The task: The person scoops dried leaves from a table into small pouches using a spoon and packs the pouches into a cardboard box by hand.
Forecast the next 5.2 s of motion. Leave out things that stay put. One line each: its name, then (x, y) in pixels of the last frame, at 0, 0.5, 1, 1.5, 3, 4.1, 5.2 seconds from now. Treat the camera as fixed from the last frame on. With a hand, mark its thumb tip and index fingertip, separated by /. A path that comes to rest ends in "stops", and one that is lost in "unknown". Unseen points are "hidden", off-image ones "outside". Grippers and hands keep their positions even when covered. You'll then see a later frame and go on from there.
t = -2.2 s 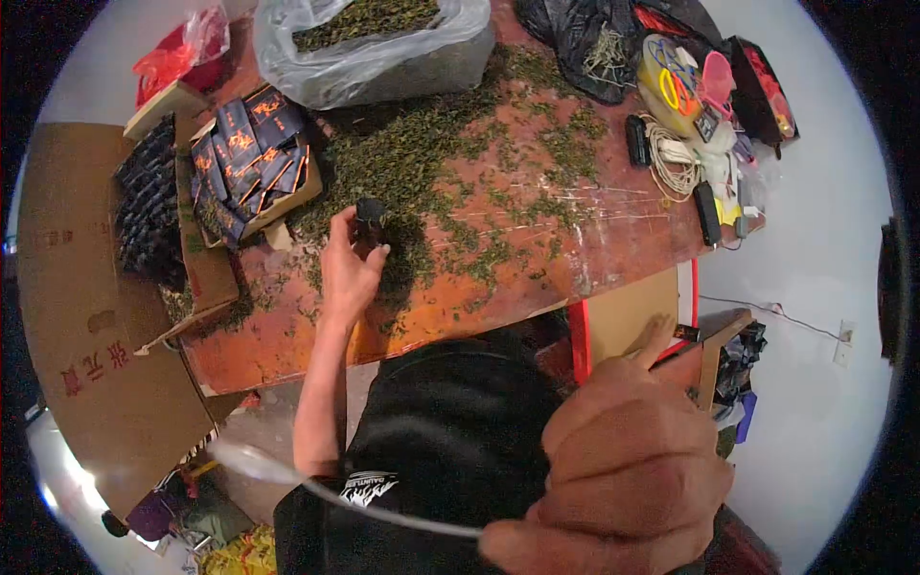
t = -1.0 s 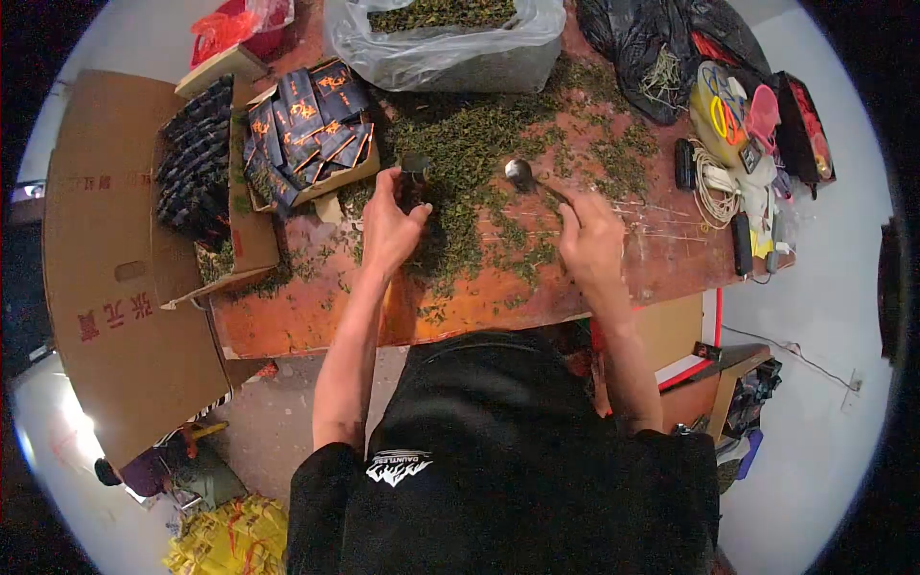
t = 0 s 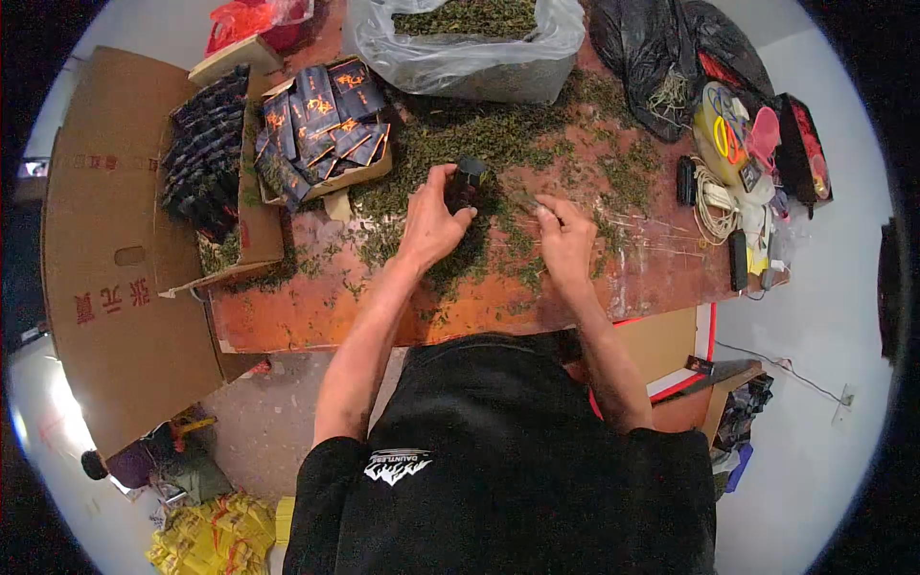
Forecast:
metal spoon: (517, 198) (528, 193) (546, 183) (537, 183) (537, 192) (527, 203) (521, 193)
small black pouch with orange print: (464, 184) (461, 189) (461, 190) (461, 189) (439, 197) (455, 203) (462, 198)
left hand: (470, 210)/(450, 170) (465, 214)/(446, 173) (457, 214)/(442, 175) (462, 213)/(446, 171) (445, 215)/(426, 178) (464, 221)/(443, 178) (464, 224)/(450, 183)
right hand: (544, 211)/(542, 199) (556, 208)/(552, 197) (583, 204)/(576, 193) (571, 204)/(566, 188) (571, 212)/(563, 195) (555, 215)/(554, 206) (566, 216)/(553, 200)

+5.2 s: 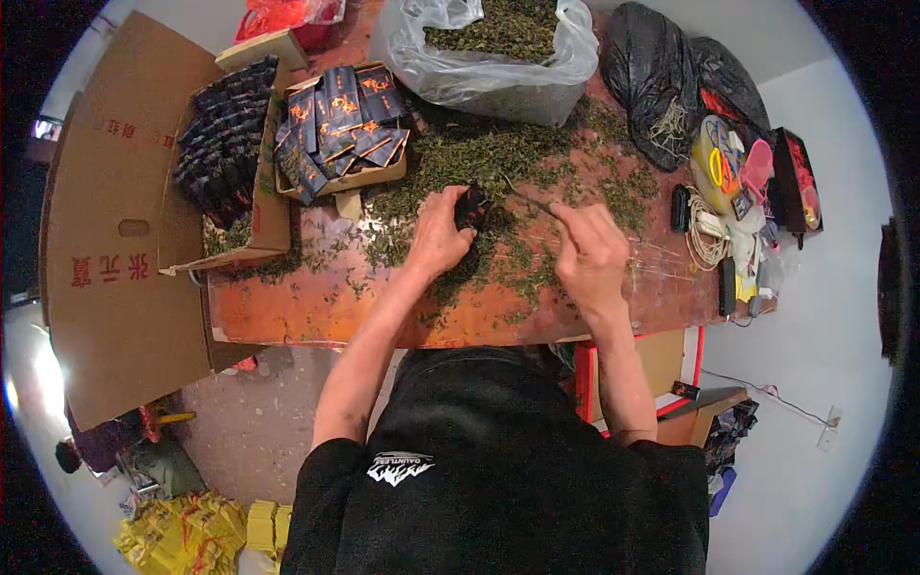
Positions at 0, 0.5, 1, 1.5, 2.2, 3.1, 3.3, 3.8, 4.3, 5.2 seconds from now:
metal spoon: (532, 201) (522, 198) (514, 199) (523, 203) (524, 201) (506, 197) (511, 201) (508, 217) (531, 236) (548, 238)
small black pouch with orange print: (471, 207) (469, 211) (469, 213) (434, 215) (183, 212) (193, 207) (187, 211) (183, 219) hidden hidden
small black pouch with orange print: hidden hidden hidden hidden hidden hidden hidden hidden (307, 165) (408, 197)
left hand: (470, 232)/(461, 192) (470, 231)/(458, 192) (470, 228)/(459, 193) (443, 231)/(428, 198) (192, 217)/(173, 216) (201, 213)/(181, 205) (194, 218)/(172, 207) (276, 207)/(295, 161) (293, 186)/(311, 155) (415, 218)/(395, 174)
right hand: (571, 225)/(561, 209) (572, 239)/(560, 210) (573, 248)/(550, 213) (576, 232)/(562, 218) (564, 223)/(560, 210) (543, 215)/(539, 199) (546, 218)/(542, 205) (546, 233)/(543, 221) (564, 253)/(561, 241) (579, 257)/(577, 247)

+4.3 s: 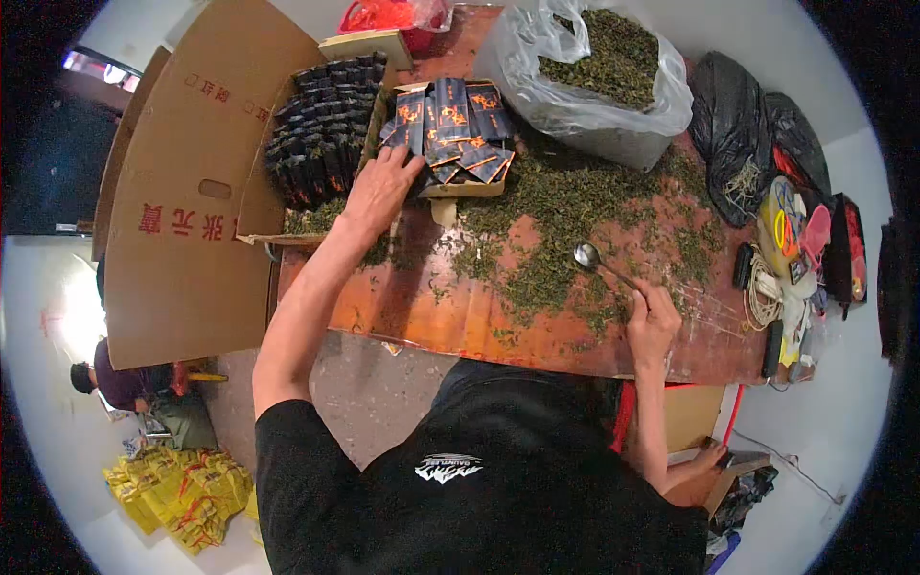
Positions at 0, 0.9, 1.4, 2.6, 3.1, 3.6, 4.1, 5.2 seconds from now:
metal spoon: (614, 273) (628, 277) (655, 245) (628, 236) (636, 230) (638, 231) (628, 227) (611, 219)
small black pouch with orange print: (413, 167) (512, 217) (546, 225) (567, 211) stops
left hand: (396, 184)/(418, 157) (515, 237)/(505, 193) (557, 243)/(538, 214) (577, 231)/(556, 198) (565, 236)/(555, 199) stops
right hand: (640, 294)/(640, 282) (652, 299)/(652, 290) (671, 266)/(672, 254) (648, 244)/(646, 235) (657, 248)/(655, 239) (664, 251)/(663, 240) (651, 246)/(651, 234) (638, 262)/(633, 231)

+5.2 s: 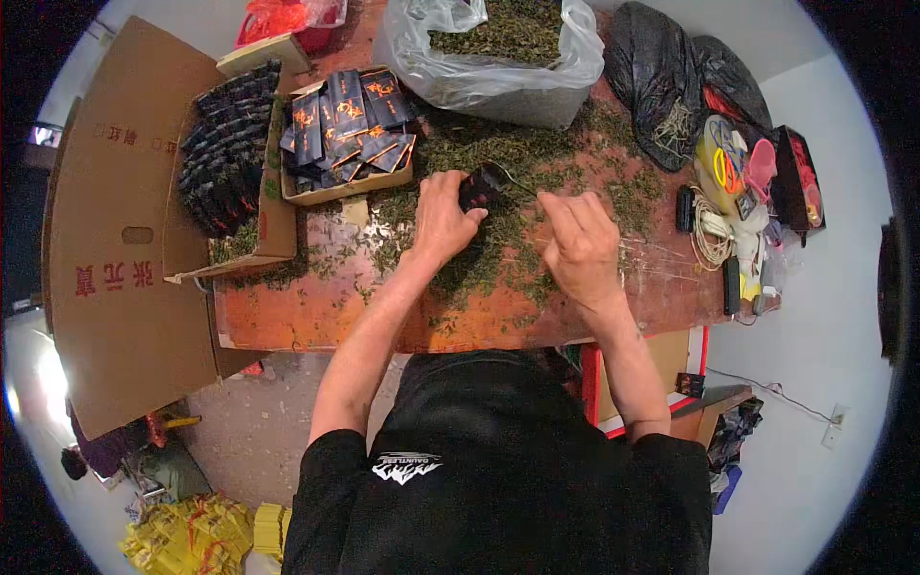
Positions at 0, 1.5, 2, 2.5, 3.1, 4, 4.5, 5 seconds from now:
metal spoon: (520, 185) (542, 209) (549, 206) (563, 203) (572, 195) (553, 190) (543, 186) (546, 189)
left hand: (480, 211)/(463, 177) (502, 216)/(485, 180) (497, 214)/(478, 175) stops
right hand: (560, 226)/(547, 194) (569, 217)/(564, 208) (575, 219)/(569, 211) (589, 214)/(584, 204) (604, 208)/(598, 198) (580, 208)/(573, 190) (577, 222)/(568, 193) (579, 227)/(570, 196)

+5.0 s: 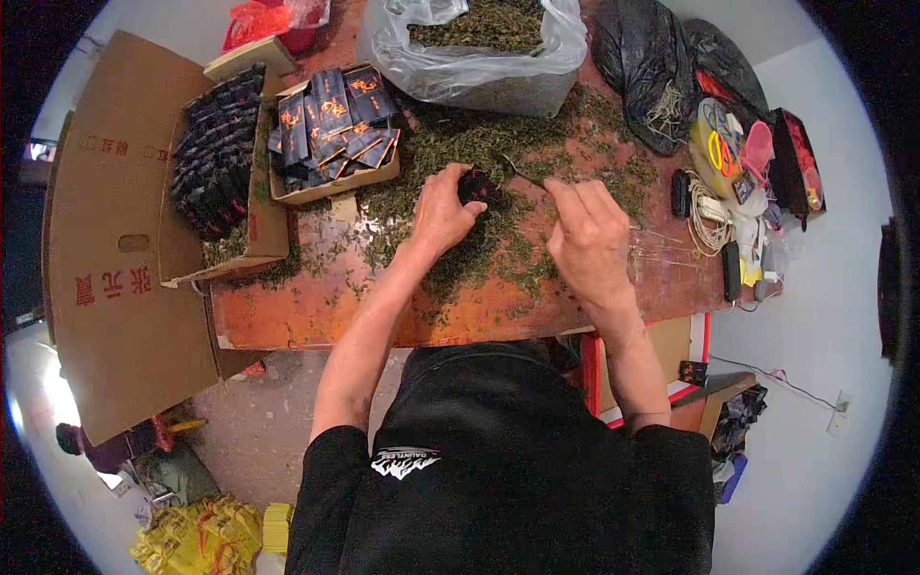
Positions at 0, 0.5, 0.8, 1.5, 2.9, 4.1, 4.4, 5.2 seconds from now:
metal spoon: (528, 177) (521, 183) (516, 183) (506, 185) (510, 204) (516, 214) (520, 213) (546, 222)
small black pouch with orange print: (476, 187) (476, 186) (474, 187) (473, 183) (234, 203) (225, 198) hidden hidden
left hand: (480, 206)/(462, 172) (481, 206)/(462, 169) (481, 207)/(462, 170) (474, 206)/(455, 170) (247, 213)/(220, 199) (237, 200)/(217, 187) (290, 158)/(265, 142) (297, 140)/(277, 130)
right hand: (564, 214)/(552, 182) (557, 217)/(544, 188) (554, 220)/(542, 188) (554, 217)/(535, 188) (552, 221)/(548, 205) (553, 226)/(550, 213) (556, 228)/(554, 216) (580, 238)/(577, 226)

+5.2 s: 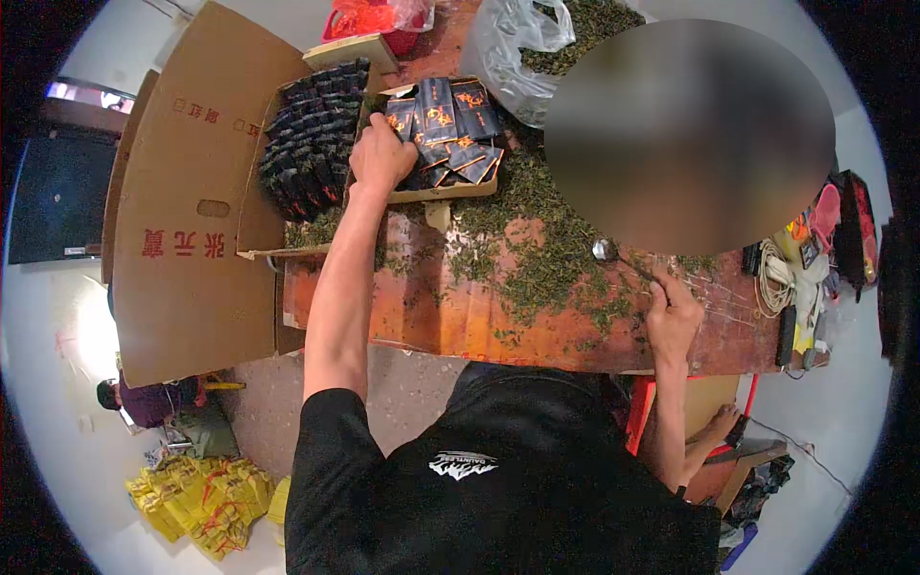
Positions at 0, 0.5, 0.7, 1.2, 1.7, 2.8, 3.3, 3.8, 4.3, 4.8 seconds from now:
metal spoon: (630, 264) (620, 243) (616, 234) (637, 251) (644, 249) (616, 321) (601, 288) (605, 284) (606, 281) (621, 278)
small black pouch with orange print: (401, 126) (528, 188) (605, 278) (622, 288) (633, 282) (532, 261) (562, 240) (566, 248) (568, 252) (560, 243)
left hand: (401, 142)/(381, 128) (505, 222)/(505, 185) (576, 292)/(590, 260) (613, 306)/(632, 250) (654, 312)/(648, 264) (544, 285)/(531, 262) (570, 266)/(567, 244) (571, 272)/(567, 247) (569, 277)/(564, 251) (560, 262)/(554, 228)
right hand: (659, 285)/(658, 273) (661, 279)/(664, 268) (654, 274)/(654, 268) (651, 281)/(655, 271) (652, 278)/(653, 269) (625, 342)/(628, 337) (616, 305)/(620, 297) (622, 303)/(623, 292) (625, 301)/(623, 292) (641, 301)/(638, 290)

